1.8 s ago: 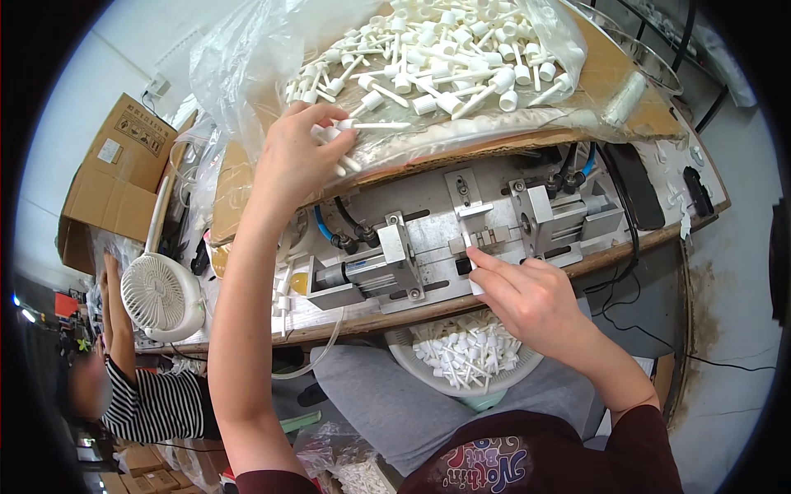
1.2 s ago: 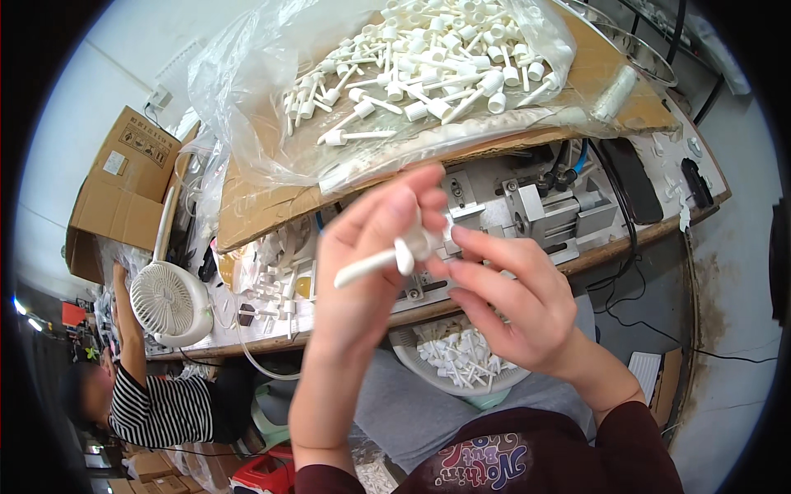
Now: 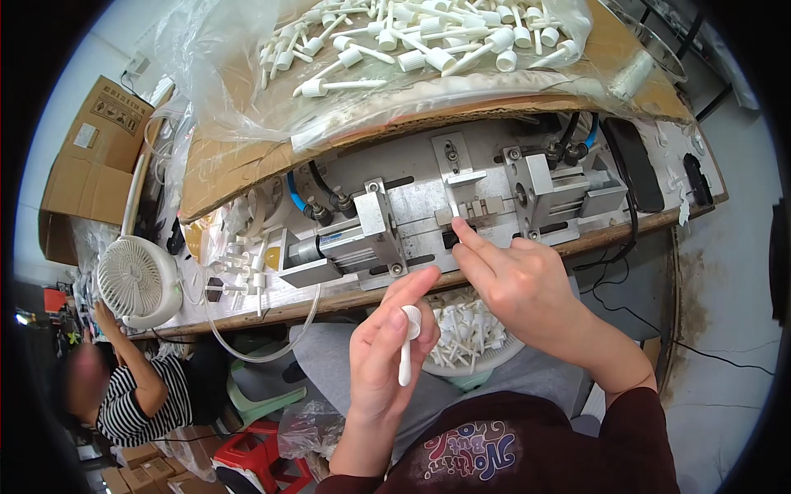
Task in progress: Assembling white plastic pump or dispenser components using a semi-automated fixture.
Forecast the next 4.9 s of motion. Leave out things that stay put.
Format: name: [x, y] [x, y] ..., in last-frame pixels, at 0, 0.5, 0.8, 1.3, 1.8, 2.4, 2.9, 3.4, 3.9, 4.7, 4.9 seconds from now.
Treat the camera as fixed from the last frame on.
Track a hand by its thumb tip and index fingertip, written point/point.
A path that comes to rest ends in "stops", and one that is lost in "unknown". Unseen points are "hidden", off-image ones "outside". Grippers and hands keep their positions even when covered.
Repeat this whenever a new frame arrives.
white plastic cap with stem: [408, 341] [465, 346] [467, 235] [460, 231] hidden hidden hidden hidden hidden hidden hidden
white plastic cap with stem: hidden [423, 294] [400, 288] [387, 308] [456, 257] [461, 215] [460, 216] hidden hidden hidden hidden
bunch of white stemmed caps: hidden hidden hidden hidden [318, 74] [338, 76] [402, 11] [540, 258] [559, 263] [555, 348] [570, 285]
white plastic cap with stem: hidden hidden hidden hidden hidden hidden hidden [470, 248] [459, 226] hidden hidden
white plastic cap with stem: hidden hidden hidden hidden hidden hidden hidden hidden hidden [513, 286] [463, 239]
left hand: [389, 308]/[424, 266] [451, 328]/[445, 260] [398, 314]/[393, 250] [418, 364]/[387, 319] [466, 301]/[459, 272] [473, 273]/[471, 248] [478, 272]/[466, 238] [458, 293]/[462, 266] [463, 272]/[464, 253] [502, 333]/[505, 293] [463, 285]/[468, 256]
right hand: [486, 277]/[469, 250] [466, 342]/[459, 308] [484, 283]/[486, 266] [475, 268]/[476, 248] [328, 90]/[340, 39] [353, 81]/[347, 63] outside [524, 206]/[510, 221] [566, 213]/[543, 219] [528, 371]/[539, 323] [578, 275]/[560, 277]

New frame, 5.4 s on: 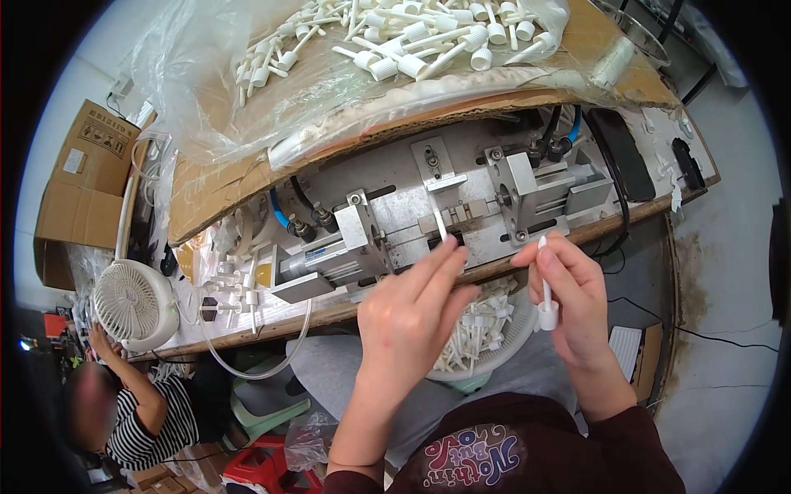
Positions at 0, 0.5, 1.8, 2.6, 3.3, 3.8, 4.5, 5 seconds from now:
bunch of white stemmed caps: [545, 290] [527, 273] hidden hidden hidden hidden hidden hidden
white plastic cap with stem: [546, 294] [450, 241] hidden hidden hidden hidden hidden hidden
white plastic cap with stem: hidden [524, 281] [446, 232] [440, 255] hidden hidden hidden hidden
bunch of white stemmed caps: hidden hidden [381, 58] [473, 151] [535, 244] [538, 273] [542, 257] [529, 276]
white plastic cap with stem: hidden hidden hidden hidden [436, 268] [445, 234] hidden hidden
left hand: [472, 299]/[468, 264] [454, 316]/[466, 281] [461, 283]/[457, 262] [442, 268]/[391, 204] [461, 311]/[443, 276] [458, 277]/[455, 249] [459, 283]/[455, 261] [494, 319]/[493, 278]
right hand: [540, 253]/[515, 259] [526, 249]/[504, 207] [416, 64]/[404, 52] [441, 156]/[447, 117] [519, 251]/[521, 207] [524, 285]/[528, 254] [534, 263]/[540, 252] [525, 268]/[514, 255]

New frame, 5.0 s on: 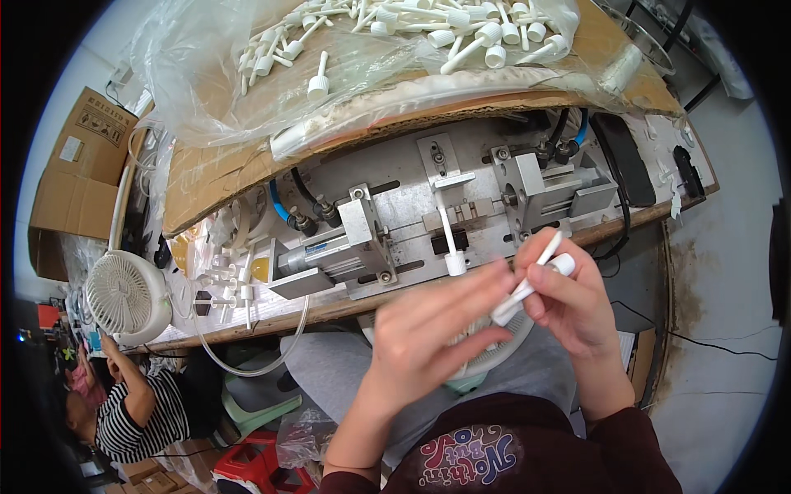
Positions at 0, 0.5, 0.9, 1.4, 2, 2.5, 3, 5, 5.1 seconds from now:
bunch of white stemmed caps: [534, 278] [571, 243] hidden hidden hidden hidden hidden hidden hidden
white plastic cap with stem: [519, 293] [448, 231] [447, 232] hidden hidden hidden hidden hidden hidden
white plastic cap with stem: hidden [577, 244] [563, 246] [446, 229] [448, 250] hidden hidden hidden hidden
white plastic cap with stem: [319, 79] [319, 79] [319, 79] [318, 76] [380, 197] [446, 225] [442, 220] hidden hidden
bunch of white stemmed caps: hidden hidden hidden hidden hidden [381, 36] [370, 56] [578, 202] [576, 232]
white plastic cap with stem: hidden hidden hidden hidden hidden hidden hidden [448, 260] [445, 238]
left hand: [497, 320]/[498, 278] [464, 277]/[461, 254] [462, 283]/[458, 251] [328, 92]/[317, 73] [399, 248]/[390, 208] [459, 280]/[459, 255] [457, 278]/[456, 254] [462, 305]/[452, 270] [457, 287]/[455, 260]
right hand: [530, 269]/[519, 256] [596, 256]/[578, 200] [550, 301]/[562, 249] [475, 283]/[472, 270] [465, 122]/[473, 93] [415, 56]/[418, 33] [407, 59]/[412, 34] [553, 205]/[551, 170] [546, 231]/[552, 189]

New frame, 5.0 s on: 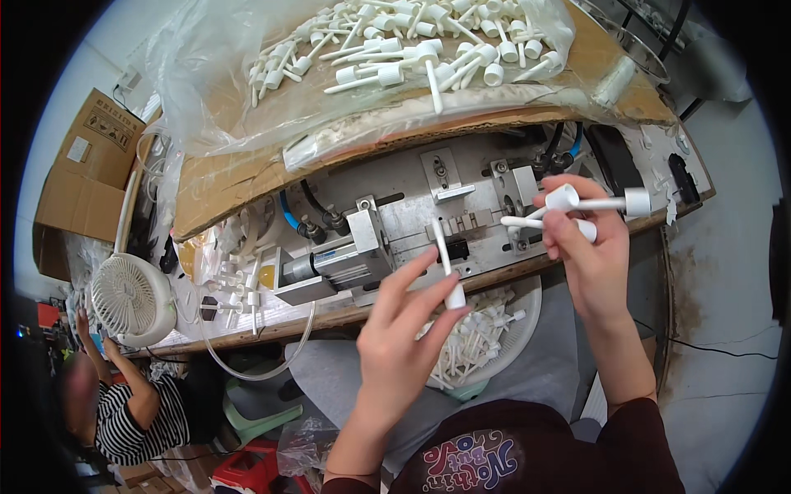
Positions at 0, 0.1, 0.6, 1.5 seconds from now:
bunch of white stemmed caps: [571, 210] [569, 238] [521, 268] [570, 235]
white plastic cap with stem: [449, 267] [446, 247] [449, 240] hidden
white plastic cap with stem: hidden hidden [516, 269] [443, 230]
left hand: [462, 311]/[453, 276] [458, 294]/[456, 268] [482, 304]/[470, 269] [452, 284]/[454, 258]
right hand: [547, 214]/[545, 181] [541, 238]/[546, 199] [523, 288]/[522, 252] [607, 263]/[570, 196]

